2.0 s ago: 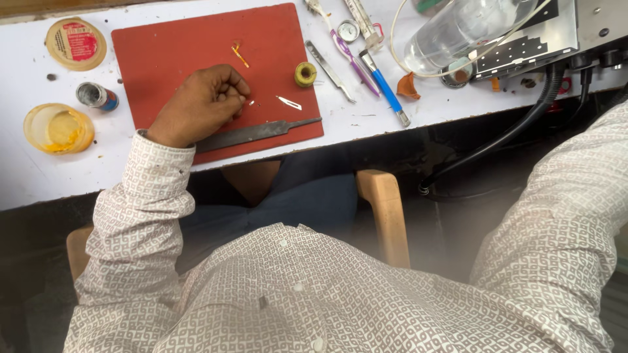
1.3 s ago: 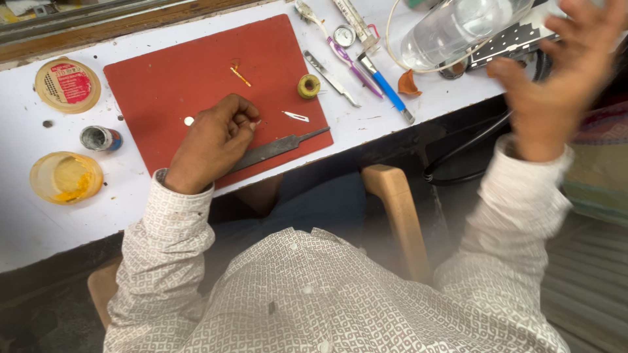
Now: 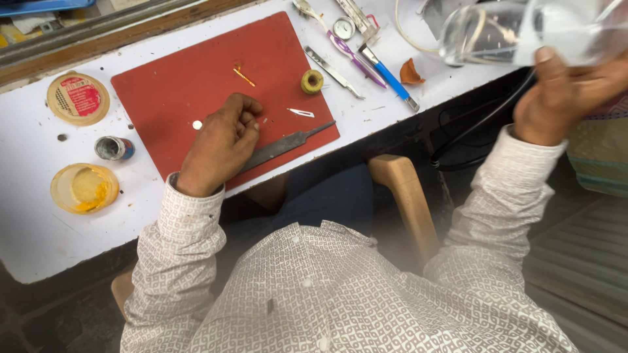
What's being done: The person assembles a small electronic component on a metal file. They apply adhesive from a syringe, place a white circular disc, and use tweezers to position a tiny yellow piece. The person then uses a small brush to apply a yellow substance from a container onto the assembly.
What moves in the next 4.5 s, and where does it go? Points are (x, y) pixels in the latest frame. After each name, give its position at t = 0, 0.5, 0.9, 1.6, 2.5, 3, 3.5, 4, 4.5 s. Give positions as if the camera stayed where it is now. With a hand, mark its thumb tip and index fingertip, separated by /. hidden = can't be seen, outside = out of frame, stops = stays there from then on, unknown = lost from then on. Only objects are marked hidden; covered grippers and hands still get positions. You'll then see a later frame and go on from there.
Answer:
clear plastic spray bottle: (525, 31) (502, 18) (461, 17) (483, 35) (490, 13) stops
left hand: (254, 126)/(256, 114) (254, 126)/(256, 114) (341, 107)/(330, 84) unknown
right hand: (542, 55)/(609, 15) (527, 17)/outside (465, 22)/outside (455, 59)/(536, 13) (520, 2)/outside unknown

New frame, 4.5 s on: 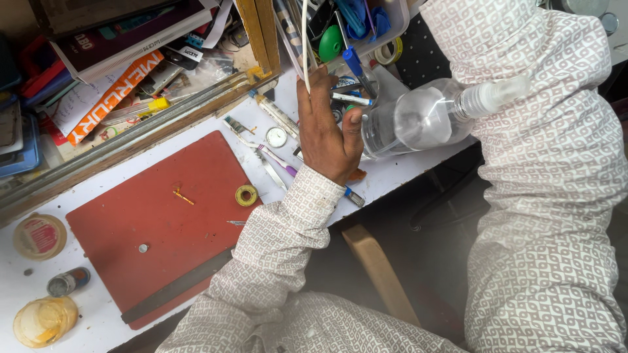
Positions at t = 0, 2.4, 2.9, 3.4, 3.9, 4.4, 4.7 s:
labelled adhesive syringe: (277, 115) hidden hidden (291, 216) (231, 342) stops
small blue syringe cap: (252, 93) hidden hidden hidden (230, 320) (231, 313) (234, 313)
left hand: (359, 111)/(325, 71) (273, 184)/(245, 168) (156, 322)/(127, 316) (180, 342)/(147, 336) outside outside outside
right hand: (345, 37)/(341, 18) (344, 221)/(346, 211) unknown

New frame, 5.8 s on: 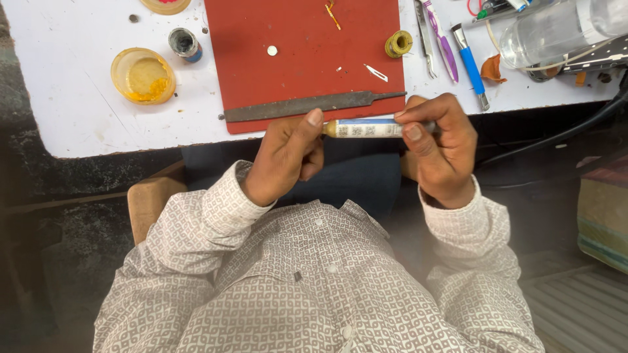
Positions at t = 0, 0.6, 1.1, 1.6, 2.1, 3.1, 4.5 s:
labelled adhesive syringe: (368, 128) outside outside outside outside (381, 96) hidden
left hand: (307, 113)/(308, 154) (277, 120)/(281, 161) (286, 128)/(289, 162) (291, 135)/(290, 166) (278, 102)/(290, 131) (307, 93)/(310, 126) (304, 120)/(293, 91)
right hand: (412, 123)/(412, 120) outside/(458, 4) outside unknown

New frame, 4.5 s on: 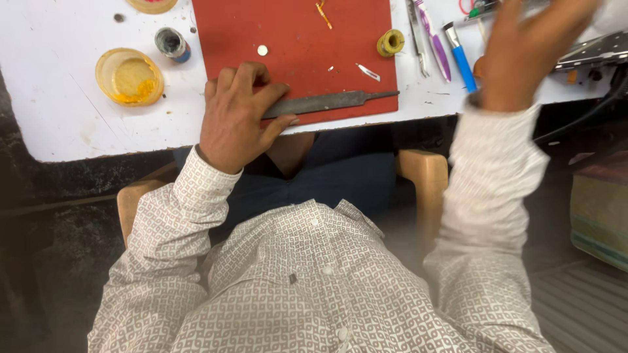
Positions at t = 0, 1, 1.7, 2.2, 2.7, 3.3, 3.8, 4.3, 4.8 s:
tiny thin yellow piece: (324, 16) (324, 16) (324, 16) (324, 16) (315, 25) (324, 100) (325, 99) (327, 95) (322, 99)
left hand: (295, 121)/(283, 91) (298, 112)/(284, 95) (298, 113)/(283, 94) (294, 97)/(289, 86) (297, 93)/(293, 79) (315, 96)/(309, 68) (315, 119)/(322, 101) (286, 112)/(309, 102) (301, 109)/(310, 96)

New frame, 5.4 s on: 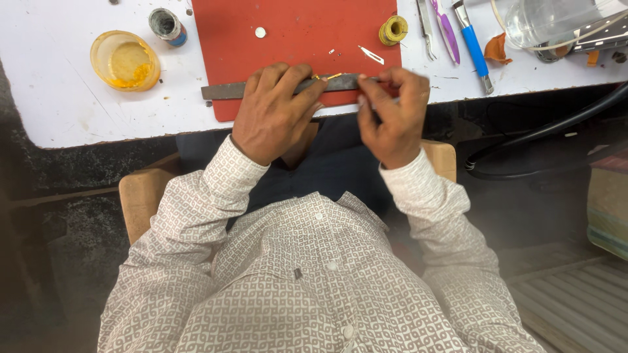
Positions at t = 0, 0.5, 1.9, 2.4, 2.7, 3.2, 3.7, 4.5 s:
flat metal file: (299, 86) (300, 87) (297, 77) (301, 73) (301, 77) (297, 86) stops
tiny thin yellow piece: (329, 76) (327, 77) hidden (315, 64) (318, 69) (338, 85) (343, 85) (338, 85)
left hand: (319, 105)/(321, 82) (303, 98)/(318, 81) (304, 76)/(303, 71) (305, 66)/(304, 59) (311, 68)/(306, 65) (327, 86)/(325, 81) (328, 94)/(327, 86) (308, 94)/(312, 79)
right hand: (363, 96)/(363, 77) (348, 112)/(352, 80) (356, 73)/(359, 74) (366, 64)/(358, 61) (353, 86)/(354, 74) (351, 85)/(352, 79) (360, 90)/(364, 74) (352, 98)/(353, 81)

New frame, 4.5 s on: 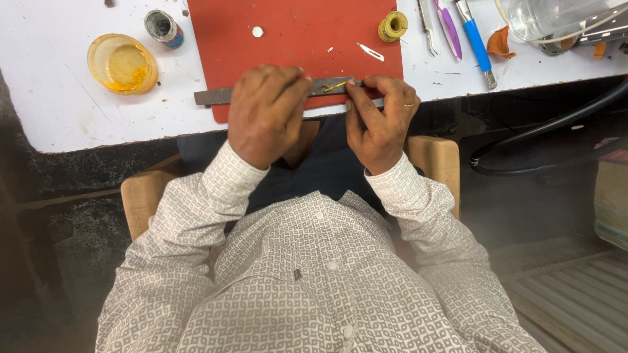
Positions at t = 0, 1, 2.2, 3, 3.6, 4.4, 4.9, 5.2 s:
small white disc: (257, 31) (257, 31) hidden hidden (337, 86) (336, 87) (337, 89) hidden
left hand: (305, 96)/(310, 81) (321, 116)/(321, 85) (266, 39)/(256, 31) (258, 41)/(252, 38) (333, 81)/(328, 81) (334, 94)/(330, 81) (331, 93)/(331, 86) (325, 94)/(333, 85)

